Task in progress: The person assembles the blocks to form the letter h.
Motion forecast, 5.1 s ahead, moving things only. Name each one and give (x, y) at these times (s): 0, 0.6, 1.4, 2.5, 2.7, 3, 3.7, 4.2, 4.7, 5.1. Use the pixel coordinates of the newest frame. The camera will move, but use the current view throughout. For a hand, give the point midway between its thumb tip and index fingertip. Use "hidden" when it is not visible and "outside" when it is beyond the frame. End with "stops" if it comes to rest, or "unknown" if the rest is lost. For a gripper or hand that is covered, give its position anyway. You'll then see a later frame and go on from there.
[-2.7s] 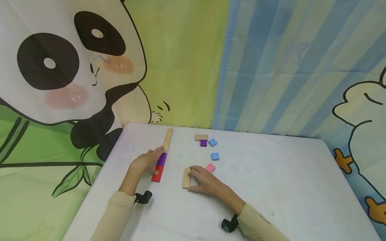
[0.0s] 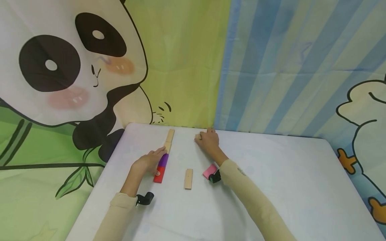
plain wooden rectangular block: (200, 137) (194, 138) (190, 162) stops
right hand: (197, 138) (192, 139) (189, 162) (189, 164) (189, 164) (189, 164) (193, 163) (206, 171) (208, 174) (208, 173)

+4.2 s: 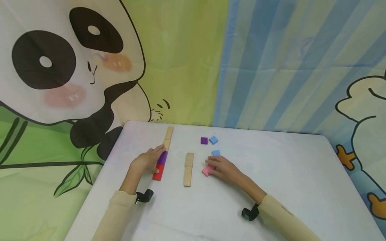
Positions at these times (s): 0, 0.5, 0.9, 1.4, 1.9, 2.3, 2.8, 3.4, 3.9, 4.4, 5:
pink rectangular block: (208, 170) (208, 170) (207, 170) (204, 161) (177, 144) stops
right hand: (206, 168) (207, 171) (207, 171) (204, 162) (176, 145) (176, 144) (175, 144) (191, 140) (212, 156) stops

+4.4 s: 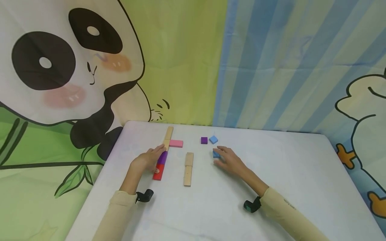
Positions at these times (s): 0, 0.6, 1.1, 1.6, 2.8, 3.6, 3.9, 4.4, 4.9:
light blue square block: (216, 154) (216, 154) (216, 154) (215, 154) (187, 145) stops
right hand: (212, 156) (213, 155) (212, 158) (212, 157) (183, 145) (184, 142) (195, 136) (205, 137) (207, 140)

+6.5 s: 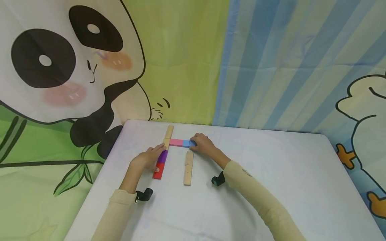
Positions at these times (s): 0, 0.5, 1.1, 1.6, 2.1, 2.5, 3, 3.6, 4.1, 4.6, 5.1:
purple square block: (205, 139) (205, 139) (204, 140) (192, 144) (189, 148) (190, 149) stops
right hand: (188, 145) (195, 138) (201, 140) (189, 145) (186, 150) (187, 150) stops

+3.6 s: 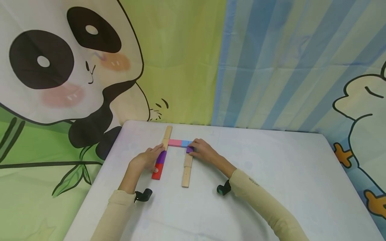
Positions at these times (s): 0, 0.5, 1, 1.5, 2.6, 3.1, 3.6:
right hand: (187, 151) (187, 152) (188, 151) (189, 151) (189, 151) (192, 147) (203, 150)

